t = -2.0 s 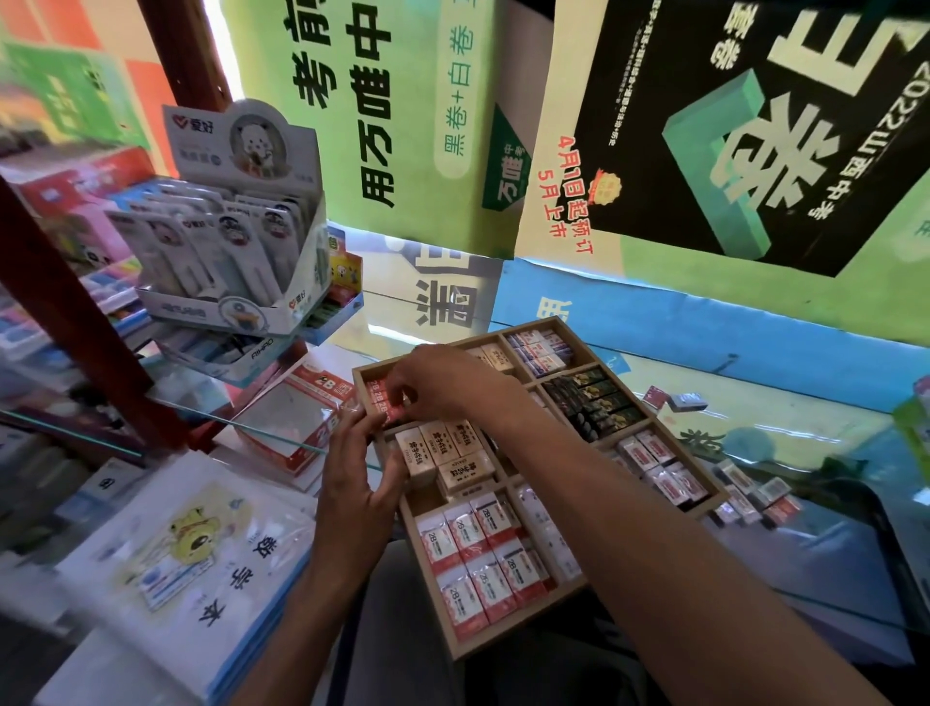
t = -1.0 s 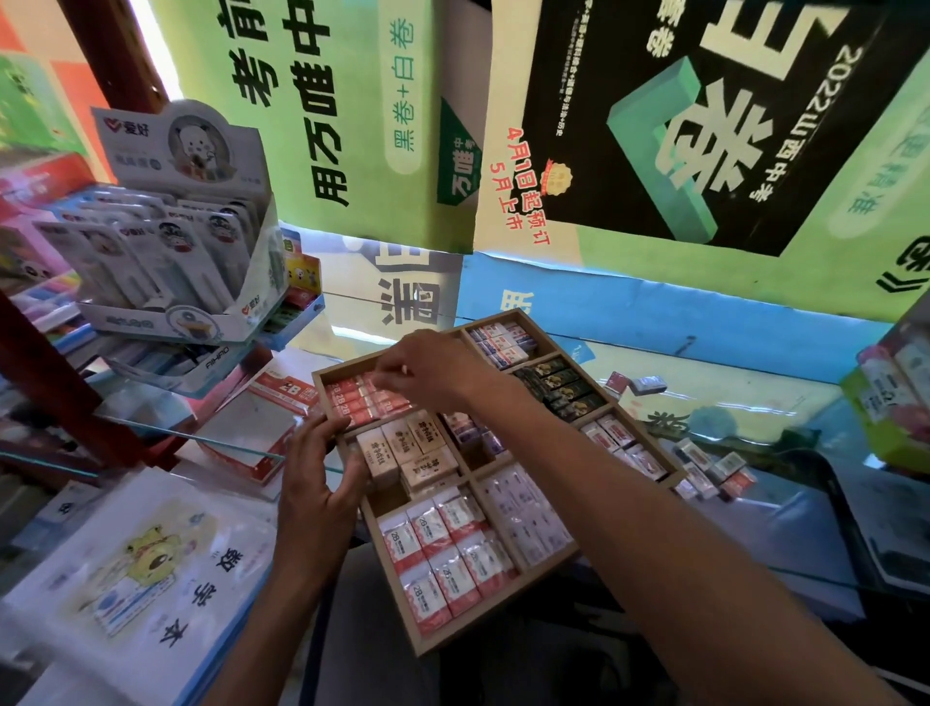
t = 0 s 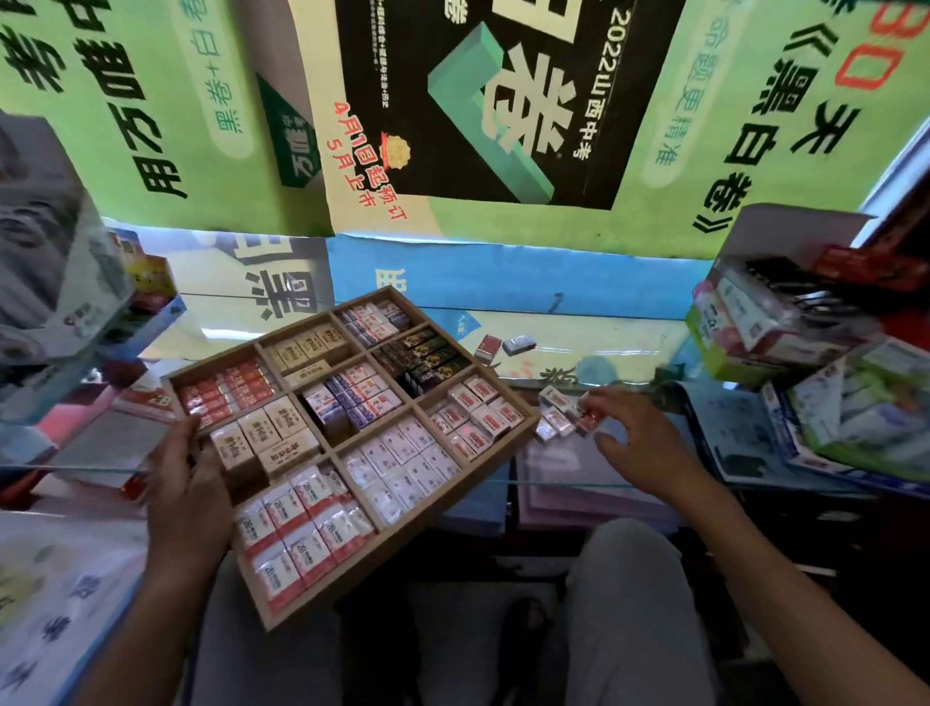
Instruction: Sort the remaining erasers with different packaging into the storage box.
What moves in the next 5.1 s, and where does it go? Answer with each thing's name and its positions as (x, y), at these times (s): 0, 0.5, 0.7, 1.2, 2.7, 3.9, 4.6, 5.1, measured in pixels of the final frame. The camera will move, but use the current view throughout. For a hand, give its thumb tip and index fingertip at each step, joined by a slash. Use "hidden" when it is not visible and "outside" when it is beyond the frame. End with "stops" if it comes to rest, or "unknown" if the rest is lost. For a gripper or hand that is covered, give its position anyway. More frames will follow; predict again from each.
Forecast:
small red eraser: (577, 412) (579, 417) (571, 383) (398, 381) (222, 398) (226, 388) hidden hidden
small red eraser: (589, 422) (589, 422) (589, 422) (589, 422) (589, 422) (589, 422) (600, 423) (413, 383)
left hand: (217, 436)/(230, 410) (215, 438)/(221, 410) (213, 436)/(214, 406) (206, 431)/(204, 404) (202, 440)/(189, 405) (215, 443)/(213, 430) (215, 442)/(228, 438) (216, 439)/(230, 432)
right hand: (593, 431)/(582, 407) (583, 426)/(572, 403) (568, 397)/(570, 379) (413, 391)/(408, 372) (215, 401)/(220, 406) (223, 377)/(227, 376) (590, 435)/(584, 420) (416, 403)/(411, 376)

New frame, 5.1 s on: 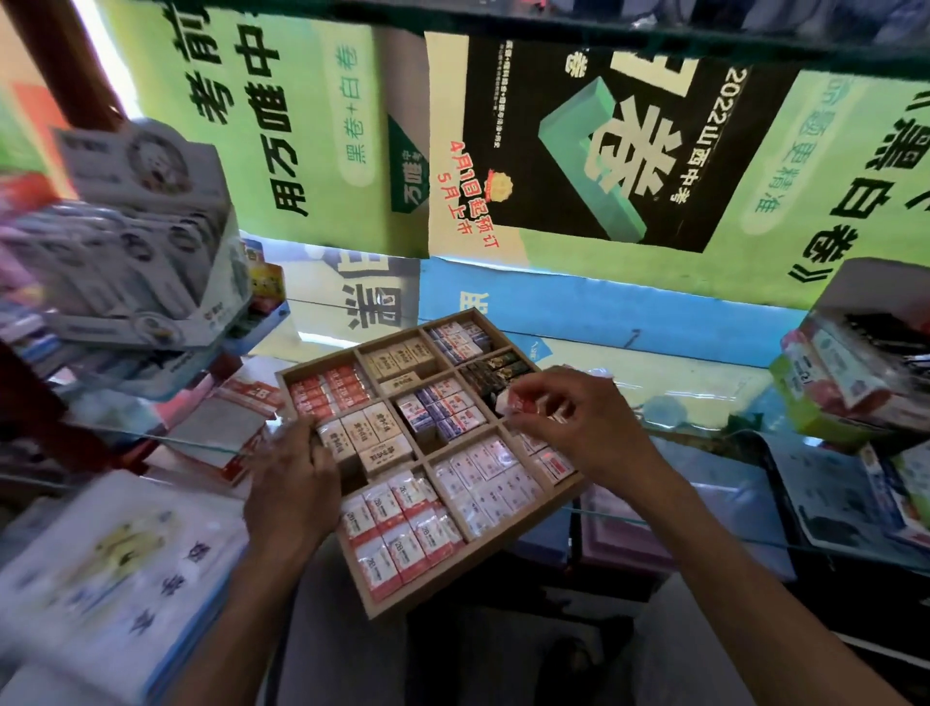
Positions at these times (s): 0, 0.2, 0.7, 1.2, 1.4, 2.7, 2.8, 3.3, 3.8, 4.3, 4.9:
small red eraser: (511, 403) (385, 385) (346, 387) hidden hidden hidden hidden hidden hidden hidden hidden
white eraser with red label: (630, 457) (630, 457) (630, 457) (630, 457) (630, 457) (542, 423) (539, 422) (554, 435) (541, 444) hidden hidden
left hand: (322, 435)/(330, 430) (311, 436)/(322, 430) (314, 440)/(319, 421) (314, 437)/(321, 424) (317, 435)/(322, 424) (393, 456)/(397, 437) stops
right hand: (508, 423)/(505, 396) (376, 399)/(374, 380) (365, 394)/(346, 389) (524, 378)/(498, 354) (656, 430)/(638, 409) (543, 416)/(547, 417) (535, 415)/(545, 415) (532, 445)/(543, 435) (516, 434)/(543, 439) (635, 434)/(640, 436) (630, 447)/(637, 450)

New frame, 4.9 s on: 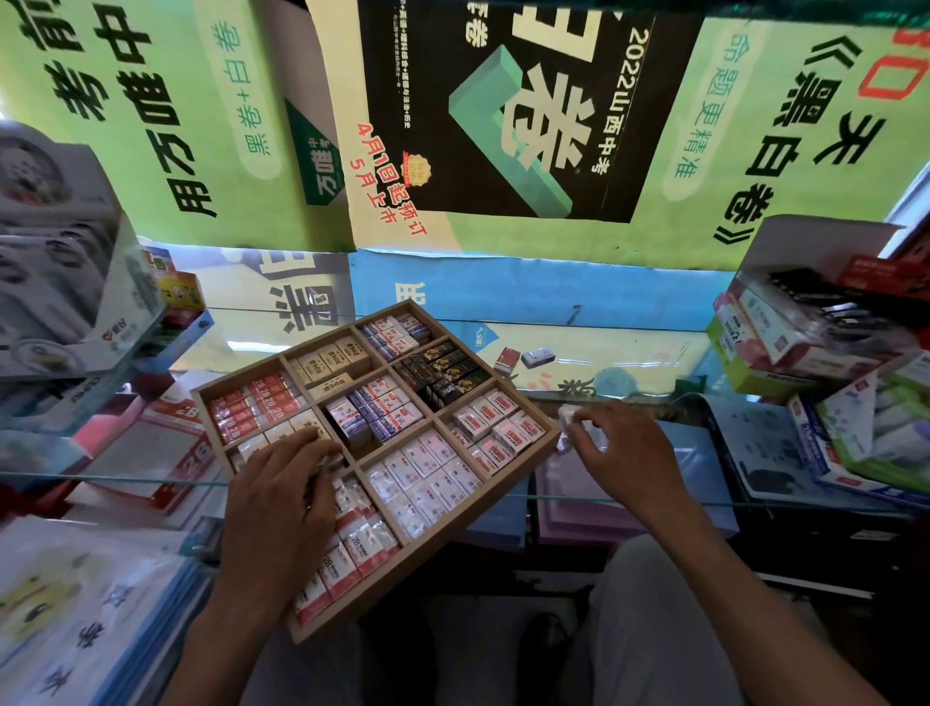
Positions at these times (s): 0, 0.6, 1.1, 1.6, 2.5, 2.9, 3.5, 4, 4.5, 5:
white eraser with red label: (573, 416) (578, 413) (496, 442) hidden hidden hidden hidden hidden hidden hidden
small white eraser: (562, 443) (562, 443) (562, 442) (562, 441) (527, 437) (412, 482) hidden hidden hidden hidden
white and blue eraser: (538, 355) (538, 355) (538, 355) (538, 355) (538, 355) (538, 355) (538, 355) (541, 383) (535, 366) (433, 477)
right hand: (576, 426)/(584, 429) (582, 422)/(580, 413) (484, 444)/(498, 443) (575, 459)/(562, 432) (512, 449)/(521, 435) (376, 483)/(388, 473) (557, 384)/(538, 342) (557, 375)/(554, 386) (537, 372)/(541, 364) (405, 488)/(406, 457)

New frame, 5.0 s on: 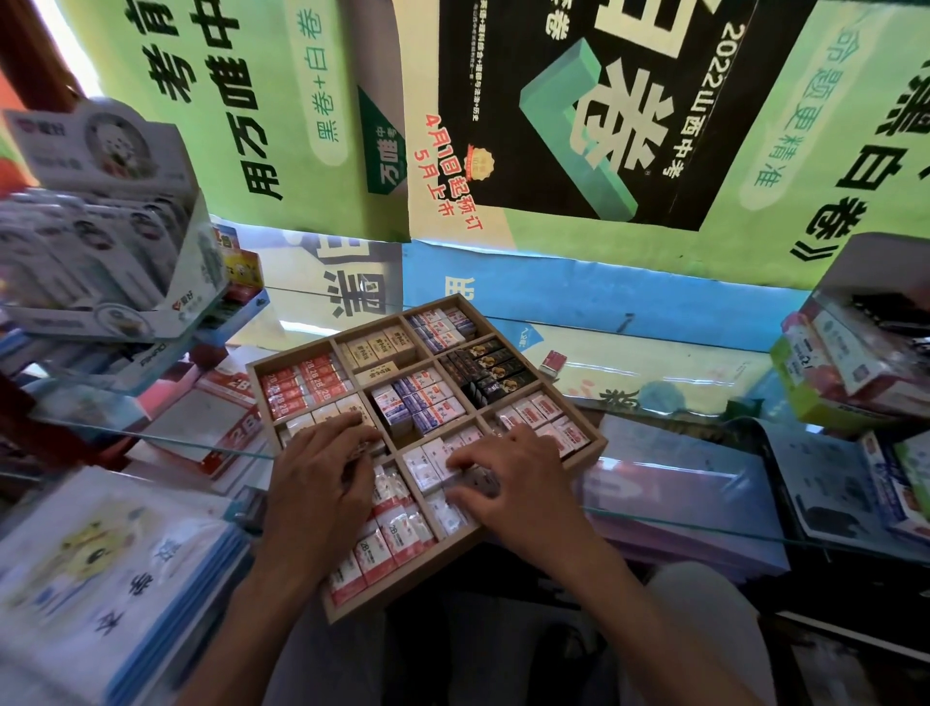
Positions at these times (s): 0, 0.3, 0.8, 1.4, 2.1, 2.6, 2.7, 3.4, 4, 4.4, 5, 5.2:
wooden compartment storage box: (416, 443) (418, 443) (414, 449) (418, 445) (422, 435) (417, 438) (416, 438) (395, 448) (368, 442) (379, 443) (441, 448) (441, 447)
white and blue eraser: (474, 475) (468, 457) hidden hidden hidden hidden hidden hidden hidden hidden hidden hidden
red and white sleeved eraser: (554, 362) (554, 362) (554, 362) (593, 369) (437, 436) (389, 482) (386, 475) (330, 482) (330, 482) (330, 482) hidden hidden
small red eraser: hidden hidden hidden hidden hidden hidden hidden (571, 419) (557, 417) (571, 397) (348, 410) (326, 403)
left hand: (370, 453)/(376, 434) (369, 452)/(378, 432) (369, 457)/(375, 437) (372, 452)/(380, 435) (302, 469)/(315, 457) (298, 475)/(316, 466) (300, 474)/(316, 465) (256, 474)/(267, 460) (220, 464)/(233, 432) (229, 473)/(236, 441) (351, 524)/(332, 493) (331, 509)/(310, 473)
right hand: (445, 482)/(447, 451) (447, 469)/(442, 423) (560, 384)/(543, 342) (608, 373)/(589, 363) (450, 439)/(446, 415) (396, 513)/(401, 501) (389, 500)/(398, 496) (414, 554)/(431, 503) (561, 425)/(558, 402) (584, 384)/(567, 385) (357, 399)/(360, 386) (321, 399)/(320, 393)

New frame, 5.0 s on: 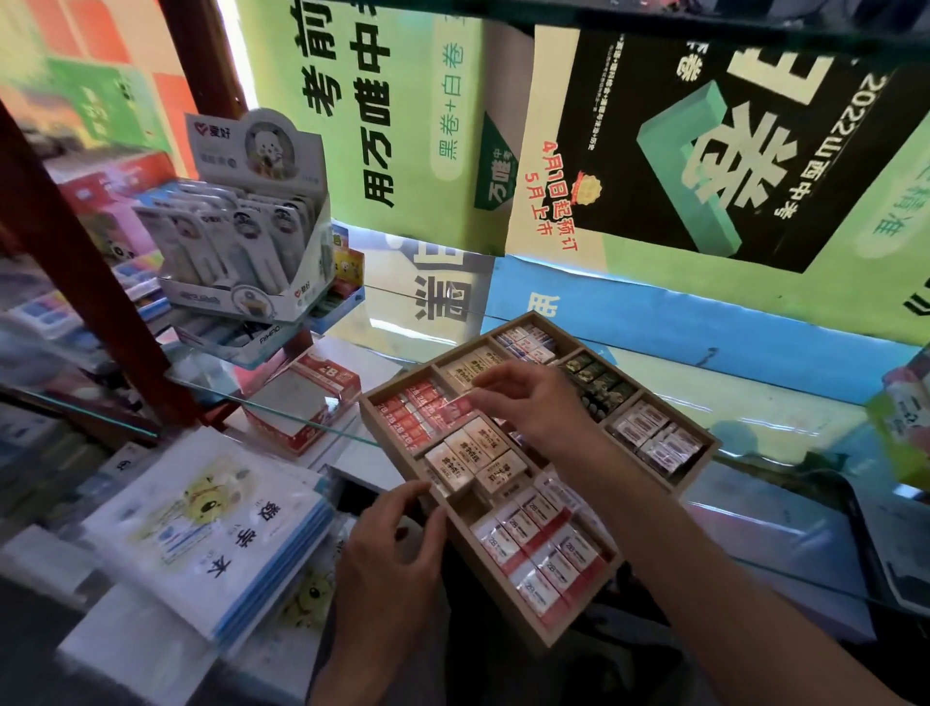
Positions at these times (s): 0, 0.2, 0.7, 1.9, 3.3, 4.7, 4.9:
wooden compartment storage box: (535, 454) (534, 453) (535, 456) (535, 456) (535, 456) (621, 436) (630, 423)
small red eraser: (462, 406) (437, 397) (427, 425) (429, 417) (437, 430) hidden hidden
left hand: (450, 512)/(439, 480) (433, 495)/(419, 459) (426, 435)/(416, 416) (420, 426)/(412, 401) (430, 456)/(430, 436) (516, 514)/(492, 415) (520, 501)/(501, 410)
right hand: (466, 397)/(469, 386) (428, 393)/(428, 388) (436, 411)/(427, 417) (447, 411)/(434, 414) (441, 429)/(433, 410) (689, 582)/(764, 496) (712, 567)/(753, 484)

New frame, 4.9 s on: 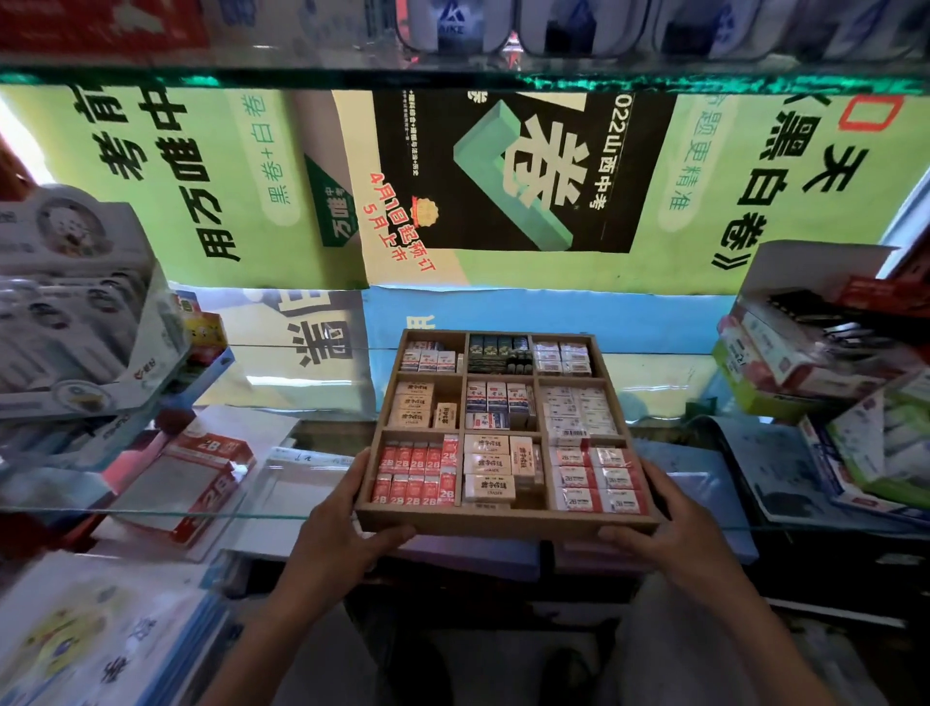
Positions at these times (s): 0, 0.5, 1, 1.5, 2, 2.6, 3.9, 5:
left hand: (414, 533)/(380, 445) (424, 522)/(402, 448) (426, 518)/(396, 460) (405, 510)/(398, 454) (443, 470)/(448, 463) (500, 504)/(496, 485) (456, 411)/(453, 405) (461, 400)/(459, 409)
right hand: (595, 543)/(619, 454) (604, 521)/(612, 451) (603, 523)/(611, 458) (618, 530)/(617, 463) (652, 493)/(630, 452) (660, 457)/(652, 436) (552, 447)/(535, 433) (639, 417)/(614, 418)

